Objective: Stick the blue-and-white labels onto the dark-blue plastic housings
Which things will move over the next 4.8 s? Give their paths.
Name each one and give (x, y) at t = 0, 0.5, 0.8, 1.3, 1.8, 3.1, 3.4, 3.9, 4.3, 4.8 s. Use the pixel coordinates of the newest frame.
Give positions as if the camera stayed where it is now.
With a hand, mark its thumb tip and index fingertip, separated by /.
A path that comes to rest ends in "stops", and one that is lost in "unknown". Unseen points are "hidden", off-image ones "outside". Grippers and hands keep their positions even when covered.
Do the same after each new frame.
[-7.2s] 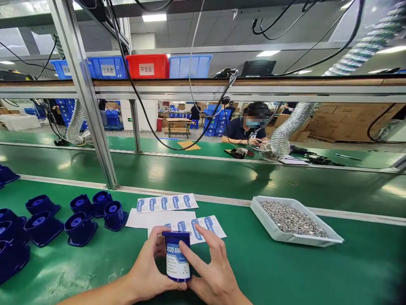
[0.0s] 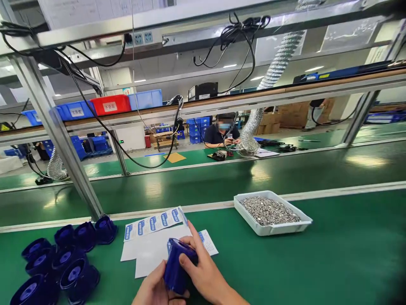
dark-blue plastic housing: (179, 266) (168, 279) (168, 288) (157, 276) (168, 288) (158, 279) stops
blue-and-white label: (183, 216) (174, 223) (169, 229) (167, 229) (169, 231) (169, 281) (168, 284) (169, 287) stops
left hand: (165, 261)/(182, 268) (157, 258)/(181, 270) (152, 256)/(177, 263) (139, 251)/(170, 266) (156, 265)/(166, 260) (145, 251)/(153, 256) stops
right hand: (182, 255)/(188, 224) (173, 276)/(180, 230) (171, 269)/(176, 233) (170, 301)/(177, 236) (166, 280)/(174, 234) (175, 273)/(178, 279) (173, 274)/(177, 284) (174, 279)/(176, 288) stops

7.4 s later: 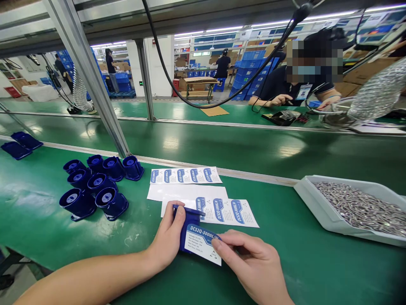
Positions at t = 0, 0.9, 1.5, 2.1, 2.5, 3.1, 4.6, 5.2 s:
dark-blue plastic housing: (188, 229) (189, 229) (189, 229) (188, 230) (192, 232) (199, 236) (195, 235) (197, 229)
blue-and-white label: (203, 242) (202, 243) (202, 242) (202, 240) (201, 239) (206, 247) (192, 242) (197, 237)
left hand: (182, 204)/(185, 210) (182, 204)/(185, 210) (183, 204)/(185, 209) (182, 203)/(184, 208) (180, 206)/(184, 207) (189, 215)/(190, 211) (184, 212)/(185, 200) (197, 219)/(186, 197)
right hand: (213, 239)/(214, 246) (212, 239)/(215, 245) (212, 240)/(213, 245) (209, 236)/(212, 243) (211, 229)/(209, 220) (195, 249)/(198, 213) (201, 240)/(206, 213) (216, 242)/(208, 209)

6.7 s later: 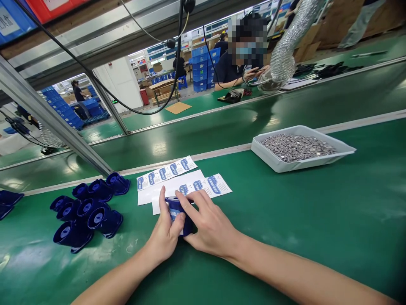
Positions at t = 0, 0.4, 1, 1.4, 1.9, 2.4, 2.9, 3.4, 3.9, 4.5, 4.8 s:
dark-blue plastic housing: (180, 216) (183, 215) (176, 218) (172, 219) (171, 196) (253, 195) (275, 191) stops
dark-blue plastic housing: (118, 183) (118, 183) (118, 183) (118, 183) (118, 183) (118, 183) (118, 183) (118, 183) (122, 187) (185, 202) (193, 204)
blue-and-white label: (177, 219) (182, 221) (181, 222) (177, 222) (170, 191) hidden hidden hidden hidden hidden hidden
blue-and-white label: (186, 190) (186, 190) (186, 190) (186, 190) (186, 190) (186, 190) (189, 203) (191, 187) (193, 173) (189, 176) (193, 169)
white backing sheet with labels: (192, 192) (192, 192) (192, 192) (192, 192) (192, 192) (192, 192) (193, 200) (178, 193) (176, 196) stops
left hand: (180, 210)/(162, 188) (193, 228)/(164, 188) (190, 239)/(169, 198) (184, 238)/(165, 199) (170, 203)/(168, 190) (170, 204)/(169, 184) (175, 204)/(183, 195) (166, 197)/(170, 189) (123, 187)/(123, 173) (176, 219)/(184, 212) (181, 218)/(173, 198)
right hand: (190, 221)/(177, 193) (197, 220)/(184, 187) (190, 217)/(180, 205) (190, 214)/(179, 205) (178, 245)/(177, 250) (239, 182)/(238, 165) (201, 194)/(192, 195) (202, 200)/(192, 199) (200, 197)/(194, 175) (202, 191)/(194, 182) (203, 194)/(196, 175)

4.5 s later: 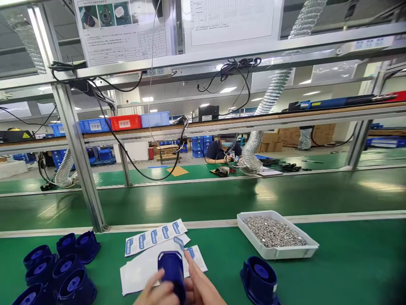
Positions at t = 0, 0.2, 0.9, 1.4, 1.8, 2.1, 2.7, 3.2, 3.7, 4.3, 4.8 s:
dark-blue plastic housing: (171, 274) (179, 278) (164, 291) (152, 278) (151, 279) (151, 278) (155, 282) (153, 278) stops
blue-and-white label: (180, 243) (183, 235) (185, 236) (171, 274) (163, 278) (162, 277) (180, 241) (165, 272) (161, 276) stops
left hand: (159, 299)/(169, 288) (165, 299)/(161, 266) outside/(159, 271) outside/(155, 256) outside/(159, 256) outside/(159, 256) outside/(160, 258) outside/(159, 257) stops
right hand: (188, 263)/(184, 253) (188, 265)/(186, 244) (193, 266)/(191, 243) (182, 284)/(186, 290) (175, 289)/(183, 304) (174, 289)/outside outside/(187, 257) (178, 283)/(183, 295) (176, 289)/(180, 302) stops

